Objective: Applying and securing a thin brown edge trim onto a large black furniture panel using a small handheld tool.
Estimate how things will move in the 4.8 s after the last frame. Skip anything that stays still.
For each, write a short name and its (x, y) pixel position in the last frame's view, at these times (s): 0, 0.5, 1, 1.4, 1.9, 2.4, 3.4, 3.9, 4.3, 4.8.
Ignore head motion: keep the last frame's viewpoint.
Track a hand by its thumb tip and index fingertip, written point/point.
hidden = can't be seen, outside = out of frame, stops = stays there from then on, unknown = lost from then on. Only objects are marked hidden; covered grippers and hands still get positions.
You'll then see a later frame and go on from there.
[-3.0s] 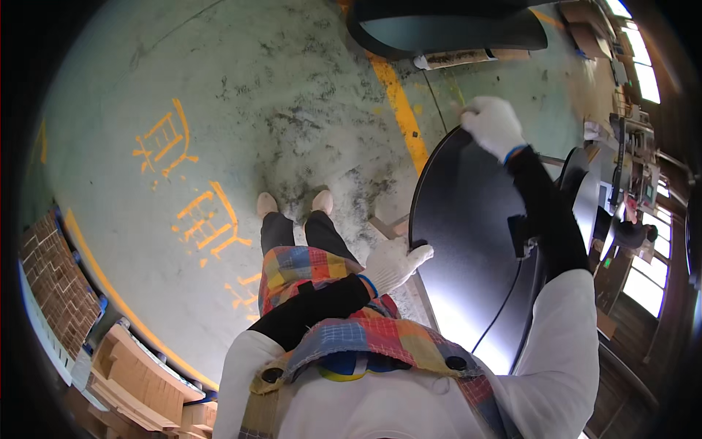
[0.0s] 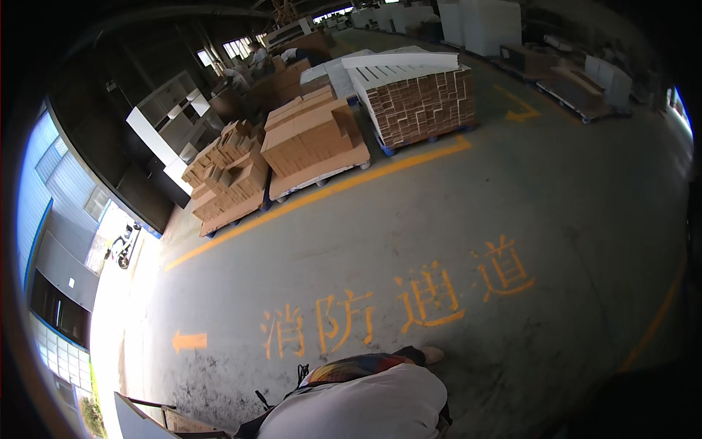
small thin scraper blade tool: hidden hidden hidden hidden hidden hidden outside (628, 413) hidden (597, 403)
left hand: (448, 380)/(443, 379) (446, 385)/(441, 383) (441, 385)/(435, 383) (442, 383)/(437, 381) (422, 407)/(419, 405) (378, 326)/(377, 336) (380, 344)/(383, 348) (352, 332)/(355, 337) (353, 334)/(358, 338) (363, 339)/(366, 344)
right hand: outside outside outside outside outside outside outside (617, 422)/(611, 425) unknown

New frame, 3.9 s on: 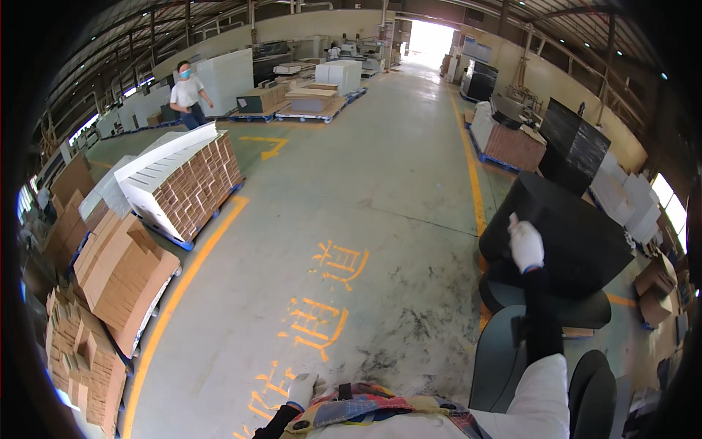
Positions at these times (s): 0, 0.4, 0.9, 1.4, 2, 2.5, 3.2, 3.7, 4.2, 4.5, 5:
small thin scraper blade tool: (513, 218) (537, 175) (492, 241) (480, 304) (460, 368) (480, 364) (480, 275) (497, 325) (475, 362) (464, 413) (468, 408)
left hand: (314, 375)/(319, 377) (317, 374)/(321, 376) (325, 371)/(329, 375) (339, 367)/(343, 372) (327, 368)/(333, 373) (333, 371)/(339, 374) (337, 373)/(338, 374) (337, 376)/(337, 381) (360, 373)/(357, 377) (363, 369)/(359, 374) (350, 369)/(346, 371)
right hand: (513, 226)/(512, 231) (536, 183)/(551, 166) (499, 253)/(499, 250) (473, 374)/(471, 368) (454, 372)/(460, 372) (486, 351)/(479, 350) (484, 283)/(482, 281) (504, 326)/(505, 327) (488, 367)/(486, 363) (472, 423)/(471, 417) (473, 420)/(474, 416)

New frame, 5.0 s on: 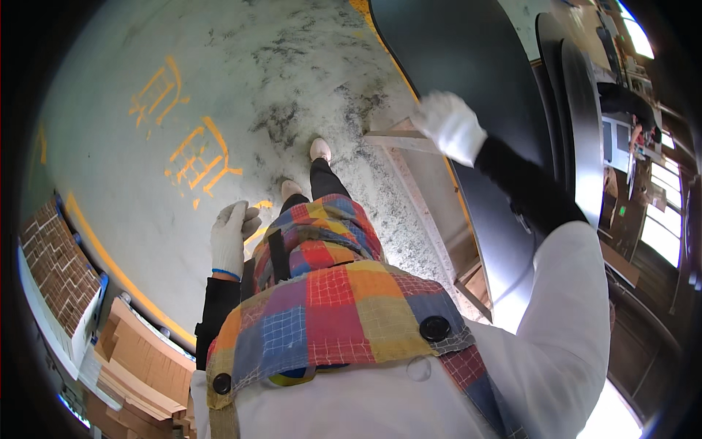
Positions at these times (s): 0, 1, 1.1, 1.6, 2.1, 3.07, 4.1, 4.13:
large black oval furniture panel: (505, 137) (505, 109) (498, 109) (461, 93) (473, 121) (523, 134) (522, 143) (520, 148)
small thin scraper blade tool: (410, 117) (532, 91) (527, 87) outside hidden hidden (424, 119) (424, 120)
left hand: (242, 204)/(246, 204) (358, 14)/(353, 20) (350, 23)/(342, 31) (363, 31)/(352, 42) (371, 27)/(364, 36) outside/(347, 10) outside outside
right hand: (430, 129)/(427, 123) (531, 98)/(531, 99) (527, 92)/(526, 95) outside outside outside (416, 129)/(422, 125) (414, 130)/(422, 123)

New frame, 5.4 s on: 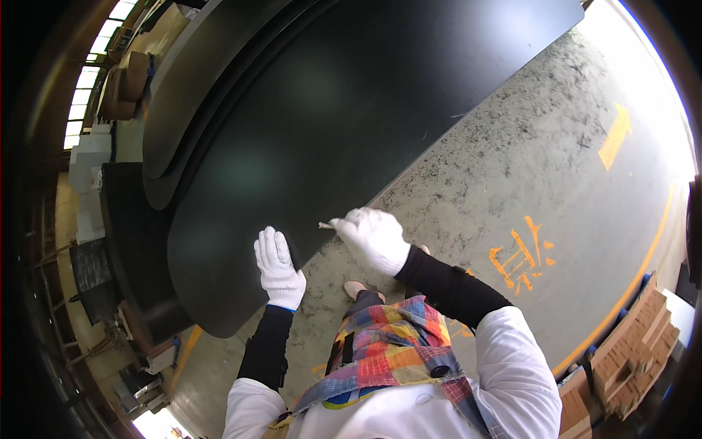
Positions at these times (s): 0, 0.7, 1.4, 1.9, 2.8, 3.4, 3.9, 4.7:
large black oval furniture panel: (335, 121) (335, 121) (335, 121) (406, 56) outside outside outside (317, 129)
small thin scraper blade tool: (326, 226) (340, 202) (502, 80) (528, 59) (573, 11) (570, 28) (539, 34) (453, 77)
left hand: (291, 260)/(277, 231) (291, 261)/(276, 232) (287, 266)/(275, 234) (285, 274)/(270, 245) (486, 101)/(486, 49) (495, 80)/(496, 44) (499, 70)/(497, 37) (346, 214)/(330, 192)
right hand: (352, 222)/(346, 215) (363, 207)/(359, 197) (500, 87)/(501, 84) (529, 67)/(531, 60) (576, 15)/(576, 13) (576, 30)/(575, 22) (552, 50)/(547, 32) (471, 102)/(449, 82)

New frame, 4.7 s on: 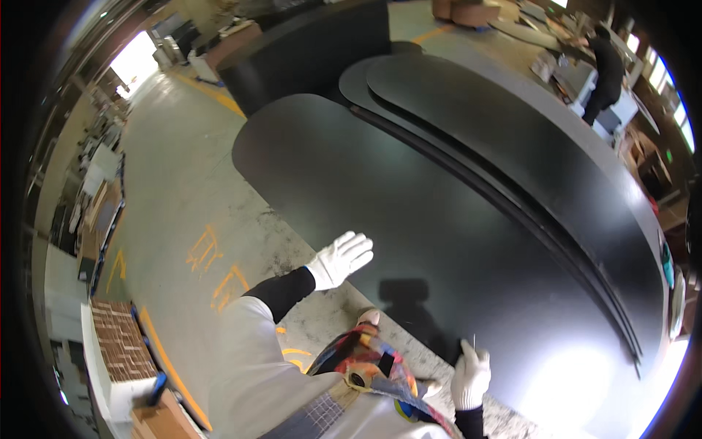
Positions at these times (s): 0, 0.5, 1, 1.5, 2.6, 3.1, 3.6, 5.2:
large black oval furniture panel: (422, 236) (401, 226) (454, 163) (401, 139) (421, 162) (443, 195) (383, 171) (334, 206)
small thin scraper blade tool: (475, 342) (478, 331) hidden hidden (437, 268) (446, 245) (453, 301) (390, 365)
left hand: (352, 268)/(369, 253) (350, 266)/(367, 254) (423, 117)/(415, 93) (379, 64)/(359, 48) (230, 62)/(231, 60) unknown
right hand: (455, 358)/(470, 340) (479, 345)/(485, 337) (639, 251)/(644, 228) (614, 169)/(618, 153) (451, 266)/(449, 264) (447, 246)/(443, 242) (456, 301)/(457, 292) (396, 362)/(388, 359)

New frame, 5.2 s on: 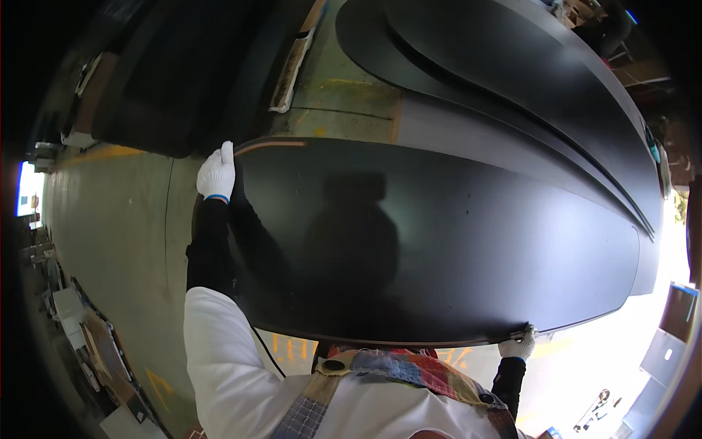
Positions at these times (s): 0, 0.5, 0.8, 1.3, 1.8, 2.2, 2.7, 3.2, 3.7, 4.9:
large black oval furniture panel: (428, 241) (357, 268) (367, 238) (394, 238) (347, 245) (299, 240) (286, 244) (286, 232) (306, 237) (344, 228)
small thin scraper blade tool: (526, 330) (546, 298) (471, 204) (435, 132) (297, 116) (287, 117) (227, 185) (234, 149) (255, 135) (411, 122)
left hand: (225, 144)/(221, 156) (197, 253)/(177, 261) (204, 281)/(217, 280) (213, 277)/(231, 278) (226, 265)/(237, 271) (233, 256)/(238, 251) (245, 261)/(247, 252) (238, 258)/(247, 254) (231, 255)/(237, 253) (223, 250)/(232, 243)
right hand: (528, 325)/(522, 326) (543, 301)/(537, 308) (475, 214)/(472, 204) (436, 135)/(441, 133) (300, 126)/(309, 124) (292, 124)/(299, 124) (225, 182)/(233, 178) (229, 149)/(249, 149) (252, 134)/(273, 140) (415, 126)/(422, 128)

